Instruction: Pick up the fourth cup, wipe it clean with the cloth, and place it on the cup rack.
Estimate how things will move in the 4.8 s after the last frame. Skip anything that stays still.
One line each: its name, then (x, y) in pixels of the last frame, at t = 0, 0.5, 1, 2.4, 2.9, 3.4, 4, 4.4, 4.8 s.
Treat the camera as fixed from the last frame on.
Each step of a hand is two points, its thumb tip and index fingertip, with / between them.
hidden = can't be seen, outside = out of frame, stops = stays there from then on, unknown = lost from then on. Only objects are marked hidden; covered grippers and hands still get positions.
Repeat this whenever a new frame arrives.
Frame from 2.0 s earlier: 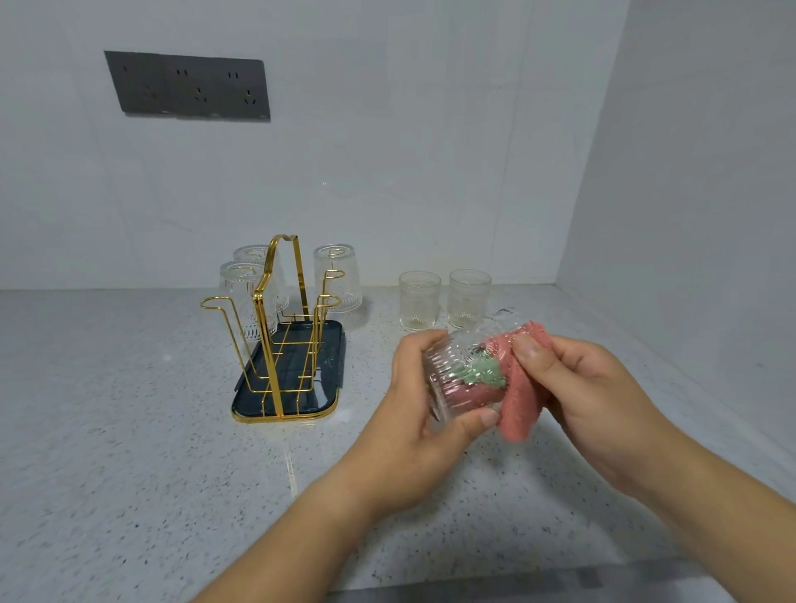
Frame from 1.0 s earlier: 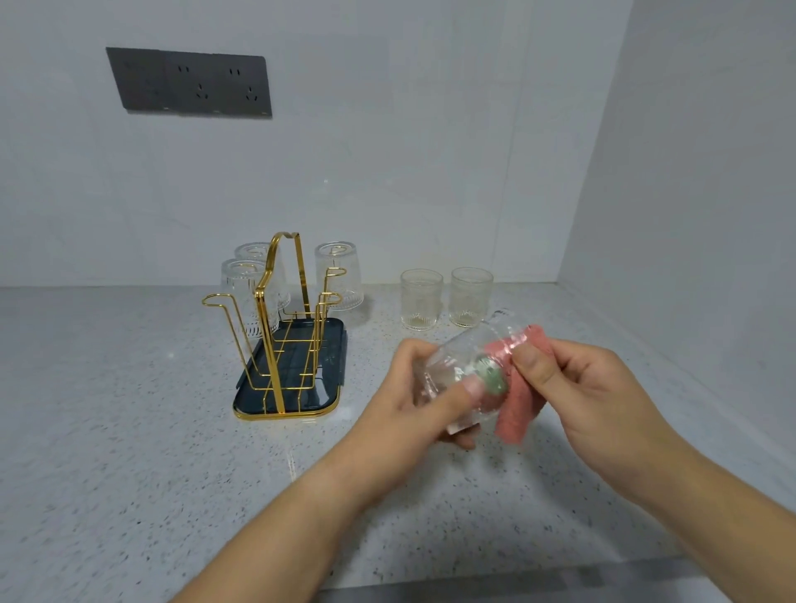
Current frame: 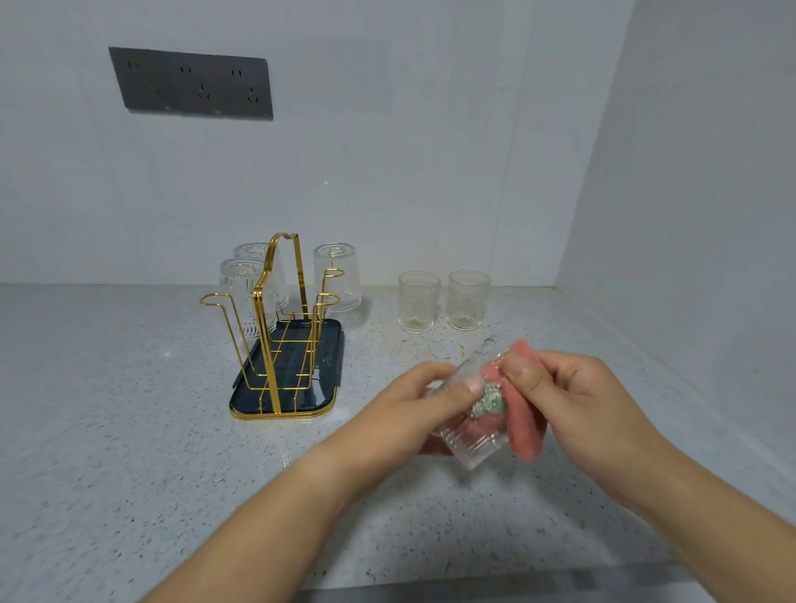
clear patterned glass cup: (480, 405) (470, 395) (443, 350) (445, 350) (430, 354) (436, 388) (426, 383) (422, 340) (407, 262)
pink and green cloth: (514, 400) (500, 408) (499, 401) (496, 384) (469, 435) (530, 397) (497, 443) (521, 444) (521, 444)
left hand: (481, 386)/(478, 380) (509, 438)/(485, 363) (472, 372)/(440, 325) (479, 377)/(438, 327) (473, 380)/(422, 328) (471, 416)/(430, 358) (464, 409)/(423, 357) (450, 372)/(410, 319) (369, 264)/(318, 227)
right hand: (506, 351)/(493, 407) (486, 354)/(500, 414) (539, 357)/(483, 357) (573, 333)/(470, 339) (540, 364)/(444, 376) (542, 357)/(502, 366) (509, 396)/(495, 418) (461, 338)/(405, 336) (434, 247)/(413, 252)

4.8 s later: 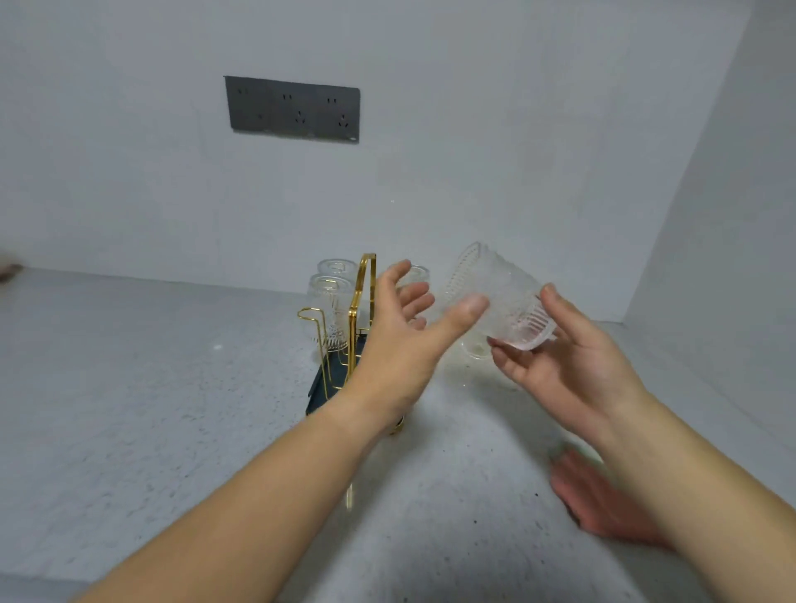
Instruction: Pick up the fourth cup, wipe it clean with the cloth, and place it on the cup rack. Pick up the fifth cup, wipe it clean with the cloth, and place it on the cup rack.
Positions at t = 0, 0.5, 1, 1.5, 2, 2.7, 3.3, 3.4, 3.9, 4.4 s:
clear patterned glass cup: (501, 296) (450, 263) (423, 293) (416, 316) (419, 323) (412, 322) stops
clear patterned glass cup: (490, 324) (490, 324) (490, 324) (490, 324) (490, 324) (490, 324) (490, 324) (490, 324) (500, 318) (529, 389)
left hand: (488, 302)/(423, 257) (399, 192)/(420, 225) (402, 209)/(398, 242) (390, 242)/(414, 269) (408, 234)/(408, 268) (513, 264)/(503, 267) (475, 311)/(460, 323) (477, 303)/(462, 316) (491, 304)/(478, 301) (523, 377)/(506, 355)
right hand: (539, 286)/(511, 287) (450, 245)/(467, 225) (405, 283)/(429, 248) (395, 309)/(417, 269) (398, 310)/(422, 276) (514, 324)/(521, 313) (489, 341)/(510, 321) (481, 341)/(500, 323) (492, 327)/(498, 310) (531, 388)/(522, 364)

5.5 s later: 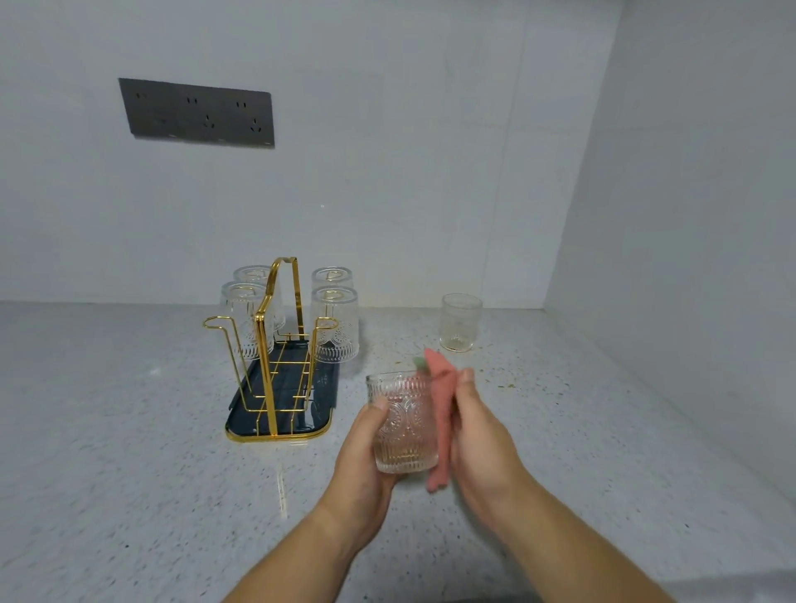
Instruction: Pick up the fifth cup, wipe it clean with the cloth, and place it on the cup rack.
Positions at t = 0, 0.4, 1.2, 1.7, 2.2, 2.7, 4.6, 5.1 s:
clear patterned glass cup: (404, 421) (394, 418) (429, 425) (436, 429) (432, 434) (427, 426) (446, 441) (434, 449)
pink and green cloth: (440, 410) (420, 401) (460, 362) (467, 371) (471, 392) (468, 416) hidden (485, 446)
left hand: (384, 396)/(412, 393) (396, 398)/(397, 385) (430, 393)/(439, 380) (437, 398)/(445, 398) (442, 406)/(437, 404) (445, 411)/(430, 405) (458, 434)/(471, 419) (432, 444)/(466, 445)
right hand: (460, 368)/(416, 357) (414, 421)/(420, 369) (474, 366)/(455, 320) (495, 375)/(466, 327) (480, 419)/(468, 352) (472, 435)/(460, 364) unknown

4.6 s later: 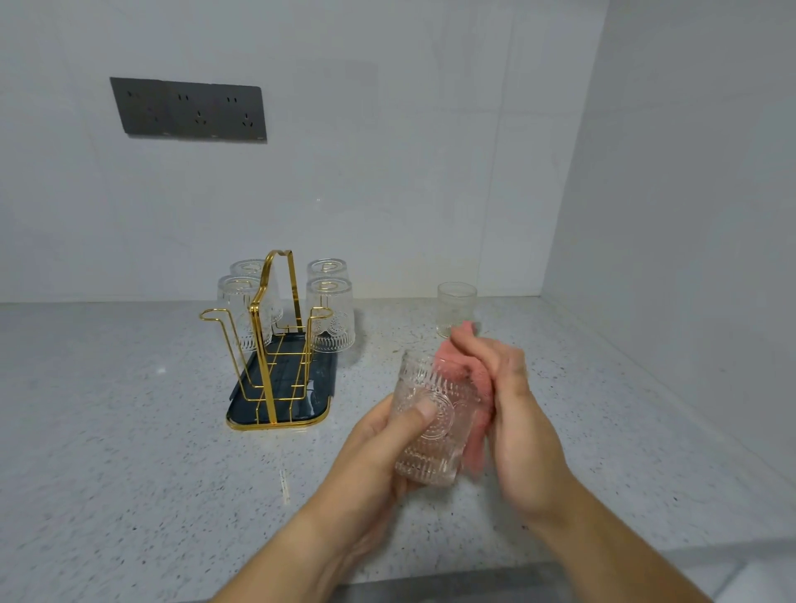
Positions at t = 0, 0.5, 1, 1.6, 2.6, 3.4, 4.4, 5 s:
clear patterned glass cup: (434, 419) (421, 427) (425, 440) (441, 446) (424, 421) (436, 424) (434, 423) (440, 433)
pink and green cloth: hidden (472, 424) (455, 438) (441, 454) (413, 444) (430, 445) (425, 445) (435, 457)
left hand: (443, 412)/(459, 398) (418, 421)/(453, 423) (423, 417)/(453, 428) (440, 417)/(437, 431) (376, 367)/(412, 412) (394, 370)/(408, 418) (409, 372)/(417, 426) (421, 384)/(415, 430)

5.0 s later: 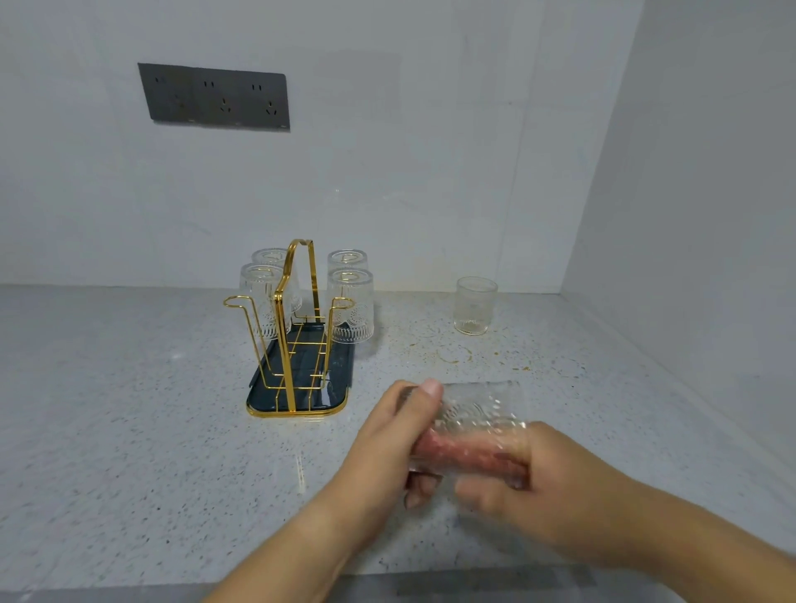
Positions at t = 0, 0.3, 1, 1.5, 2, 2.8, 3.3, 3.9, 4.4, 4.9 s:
clear patterned glass cup: (466, 429) (466, 426) (465, 447) (441, 413) (450, 409) (463, 414) (459, 417) (464, 409) (464, 415) (475, 409)
pink and green cloth: (463, 453) (455, 446) (455, 469) (478, 422) (470, 435) (479, 443) (479, 432) (493, 421) (497, 424) (503, 415)
left hand: (449, 378)/(440, 424) (435, 373)/(482, 469) (465, 395)/(494, 471) (415, 368)/(455, 400) (416, 363)/(443, 415) (442, 367)/(450, 420) (427, 369)/(483, 441) (451, 375)/(472, 415) (468, 406)/(452, 398) (478, 461)/(457, 372)
right hand: (445, 470)/(416, 463) (455, 453)/(433, 474) (464, 472)/(450, 494) (518, 392)/(462, 396) (477, 413)/(466, 456) (498, 409)/(471, 457) (496, 407)/(476, 441) (507, 382)/(487, 434) (506, 382)/(482, 434) (518, 368)/(491, 426)

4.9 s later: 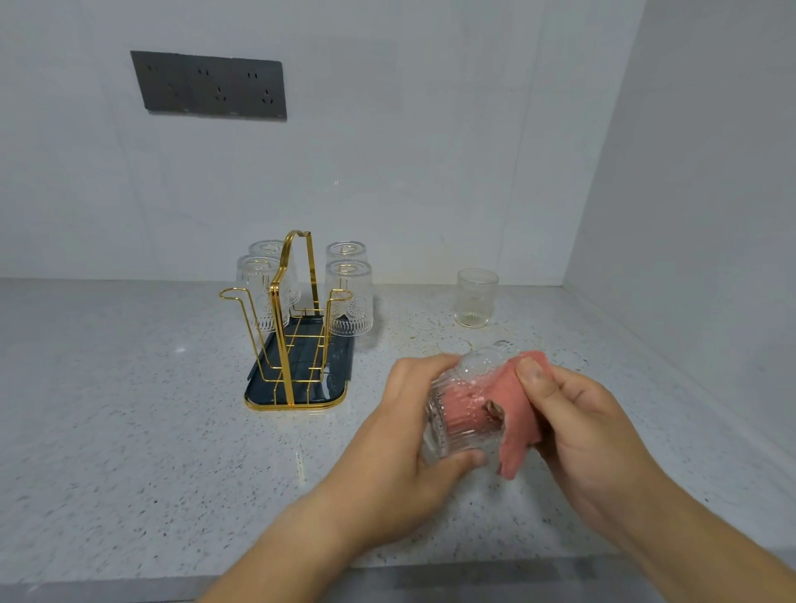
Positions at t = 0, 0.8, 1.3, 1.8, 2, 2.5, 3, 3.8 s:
clear patterned glass cup: (475, 402) (461, 421) (427, 364) (438, 361) (430, 352) (449, 379) (417, 367) (446, 405)
pink and green cloth: (504, 408) (482, 425) (510, 404) (489, 417) (466, 445) (505, 420) (465, 468) (516, 430)
left hand: (477, 455)/(457, 364) (472, 461)/(460, 351) (473, 402)/(430, 346) (488, 410)/(448, 365) (484, 403)/(432, 352) (495, 433)/(458, 376) (466, 405)/(422, 356) (484, 450)/(447, 388)
right hand: (519, 360)/(491, 419) (481, 368)/(472, 421) (539, 377)/(496, 388) (541, 354)/(441, 350) (517, 367)/(425, 369) (551, 366)/(465, 360) (516, 393)/(428, 392) (536, 376)/(494, 388)

